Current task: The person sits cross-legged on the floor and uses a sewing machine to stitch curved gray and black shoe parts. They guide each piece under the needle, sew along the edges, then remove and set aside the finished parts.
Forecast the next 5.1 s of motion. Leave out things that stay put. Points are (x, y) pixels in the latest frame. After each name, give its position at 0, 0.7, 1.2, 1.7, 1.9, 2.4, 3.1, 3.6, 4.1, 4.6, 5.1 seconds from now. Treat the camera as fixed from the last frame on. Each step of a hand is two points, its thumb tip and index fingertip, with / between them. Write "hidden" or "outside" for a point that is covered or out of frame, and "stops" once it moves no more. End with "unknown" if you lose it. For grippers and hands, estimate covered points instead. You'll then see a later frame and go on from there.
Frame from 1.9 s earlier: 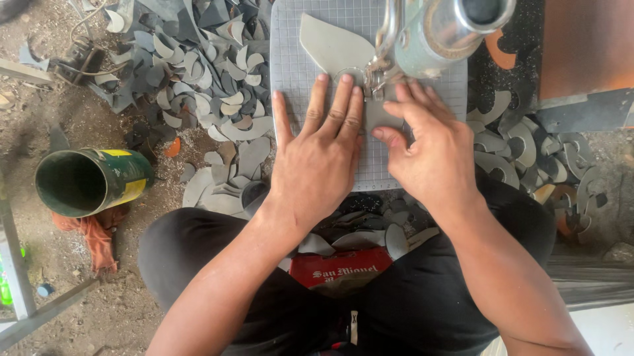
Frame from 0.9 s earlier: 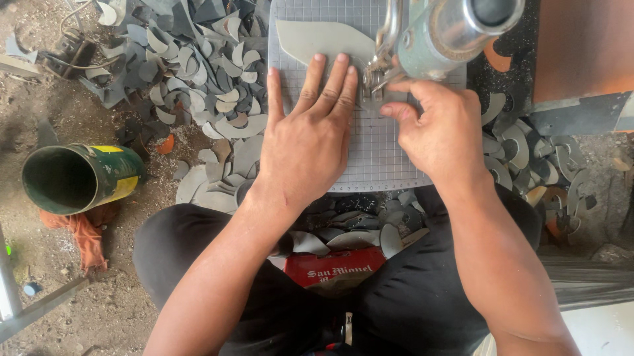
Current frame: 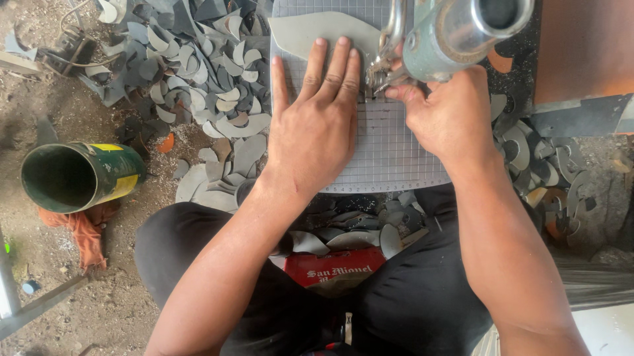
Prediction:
light gray curved shoe piece: (337, 36) (534, 121) hidden hidden hidden hidden hidden hidden hidden hidden hidden
gray curved shoe piece: hidden hidden hidden (412, 260) (413, 278) (401, 206) (396, 183) (397, 183) (403, 186) (401, 194) (389, 190)
left hand: (350, 107)/(355, 56) (277, 145)/(244, 106) (389, 258)/(384, 243) (396, 274)/(400, 263) (407, 290)/(403, 278) (375, 237)/(372, 201) (369, 201)/(368, 171) (382, 204)/(373, 177) (400, 209)/(381, 188) (405, 211)/(380, 192) (369, 237)/(366, 203)
right hand: (405, 90)/(404, 53) (566, 151)/(578, 136) (522, 160)/(528, 158) (494, 170)/(501, 165) (500, 181)/(504, 172) (435, 224)/(428, 200) (435, 200)/(427, 188) (444, 186)/(436, 178) (452, 168)/(448, 162) (437, 184)/(443, 173) (402, 215)/(410, 192)

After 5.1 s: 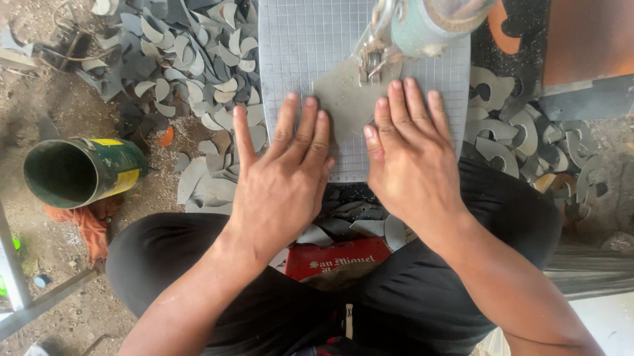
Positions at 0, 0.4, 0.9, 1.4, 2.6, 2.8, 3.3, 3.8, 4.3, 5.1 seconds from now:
gray curved shoe piece: (353, 97) (350, 87) (353, 78) (353, 61) (345, 51) (339, 44) (333, 34) (329, 31) (313, 3) hidden
small gray crescent cutout: hidden hidden hidden hidden hidden hidden hidden hidden (355, 27) (73, 104)
left hand: (328, 161)/(321, 113) (337, 163)/(331, 119) (364, 160)/(349, 115) (394, 141)/(367, 100) (340, 125)/(342, 74) (339, 120)/(341, 69) (337, 112)/(339, 63) (338, 109)/(337, 61) (332, 97)/(338, 45) (345, 211)/(343, 209)
right hand: (371, 133)/(383, 104) (378, 108)/(387, 83) (388, 83)/(387, 62) (389, 66)/(386, 64) (377, 110)/(385, 80) (379, 106)/(386, 74) (383, 89)/(387, 67) (385, 71)/(386, 32) (406, 49)/(405, 12) (530, 99)/(541, 76)

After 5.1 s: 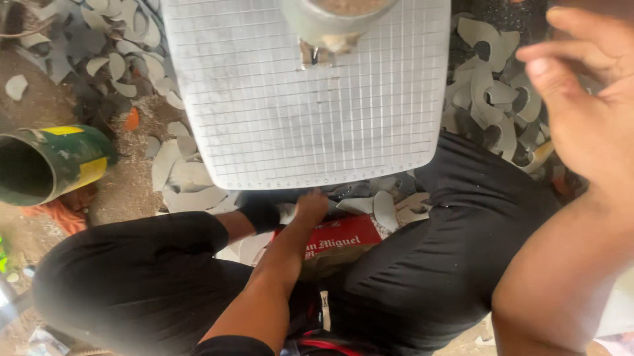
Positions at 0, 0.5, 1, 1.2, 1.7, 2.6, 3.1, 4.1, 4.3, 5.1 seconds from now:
dark gray curved shoe piece: hidden hidden (298, 154) (316, 116) (297, 78) (295, 74) (292, 70) (285, 68) (283, 69) (282, 49)
left hand: (327, 195)/(326, 192) (347, 189)/(371, 173) (297, 190)/(298, 173) (291, 182)/(270, 151) (261, 126)/(244, 60) (259, 108)/(241, 51) (272, 117)/(239, 63) (301, 126)/(258, 68) (259, 168)/(235, 99) (332, 159)/(286, 102)
right hand: (542, 66)/(560, 32) (505, 66)/(524, 27) (428, 139)/(440, 85) (357, 168)/(351, 118) (374, 108)/(347, 84) (367, 96)/(341, 80) (374, 66)/(348, 50) (342, 87)/(325, 34) (330, 115)/(344, 72) (338, 61)/(333, 28)

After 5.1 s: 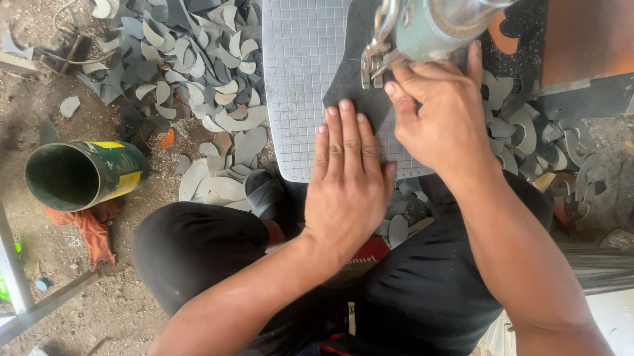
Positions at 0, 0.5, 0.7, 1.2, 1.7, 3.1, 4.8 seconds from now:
dark gray curved shoe piece: (355, 79) (355, 63) (358, 67) (357, 68) (353, 51) (336, 31) (528, 77)
left hand: (388, 163)/(356, 117) (407, 152)/(372, 103) (394, 173)/(353, 100) (364, 172)/(338, 103) (377, 165)/(347, 85) (404, 122)/(346, 47) (291, 174)/(274, 160)
right hand: (395, 89)/(392, 66) (396, 72)/(390, 63) (394, 86)/(401, 66) (363, 133)/(385, 100) (380, 124)/(391, 87) (411, 73)/(396, 44) (554, 105)/(569, 87)

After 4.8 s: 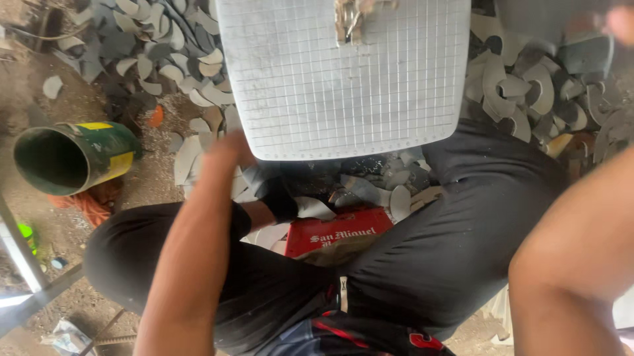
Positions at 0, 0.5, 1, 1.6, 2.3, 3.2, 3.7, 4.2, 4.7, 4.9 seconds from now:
black curved shoe piece: hidden hidden hidden (402, 223) (368, 69) (375, 60) (378, 53) (371, 49) (362, 45) (369, 50)
left hand: (277, 149)/(260, 134) (367, 171)/(362, 160) (360, 182)/(360, 169) (348, 231)/(365, 223) (339, 117)/(325, 84) (339, 91)/(328, 61) (326, 68)/(323, 35) (318, 43)/outside unknown
right hand: (572, 54)/(592, 32) (578, 16)/outside (552, 32)/(559, 7) (513, 82)/(515, 29) (411, 87)/(400, 38) (390, 84)/(404, 35) (376, 90)/(406, 50) (358, 85)/(394, 58) (348, 73)/(379, 50) (379, 99)/(382, 44)

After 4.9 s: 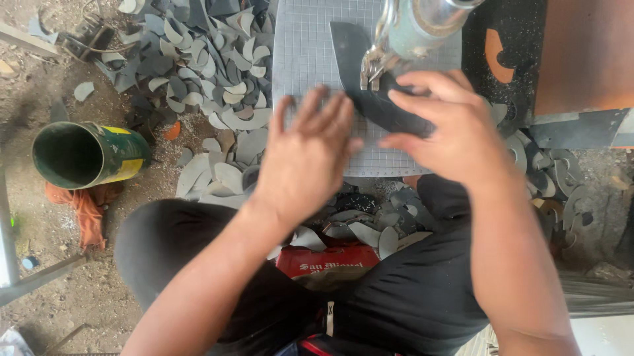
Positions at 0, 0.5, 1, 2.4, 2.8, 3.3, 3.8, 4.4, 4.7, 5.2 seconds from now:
black curved shoe piece: (378, 99) (377, 100) (371, 100) (363, 88) (362, 73) (363, 65) (365, 54) (371, 46) (376, 32) (555, 98)
left hand: (356, 134)/(343, 94) (372, 140)/(346, 94) (355, 120)/(341, 73) (349, 84)/(343, 41) (354, 124)/(339, 93) (345, 102)/(346, 72) (346, 89)/(350, 55) (349, 80)/(355, 46) (361, 58)/(369, 15) (265, 116)/(251, 122)
right hand: (382, 138)/(389, 96) (398, 147)/(397, 112) (361, 153)/(380, 122) (381, 112)/(389, 94) (399, 73)/(401, 40) (413, 66)/(415, 40) (399, 65)/(416, 33) (417, 54)/(430, 38) (421, 20)/(431, 7) (576, 52)/(589, 37)

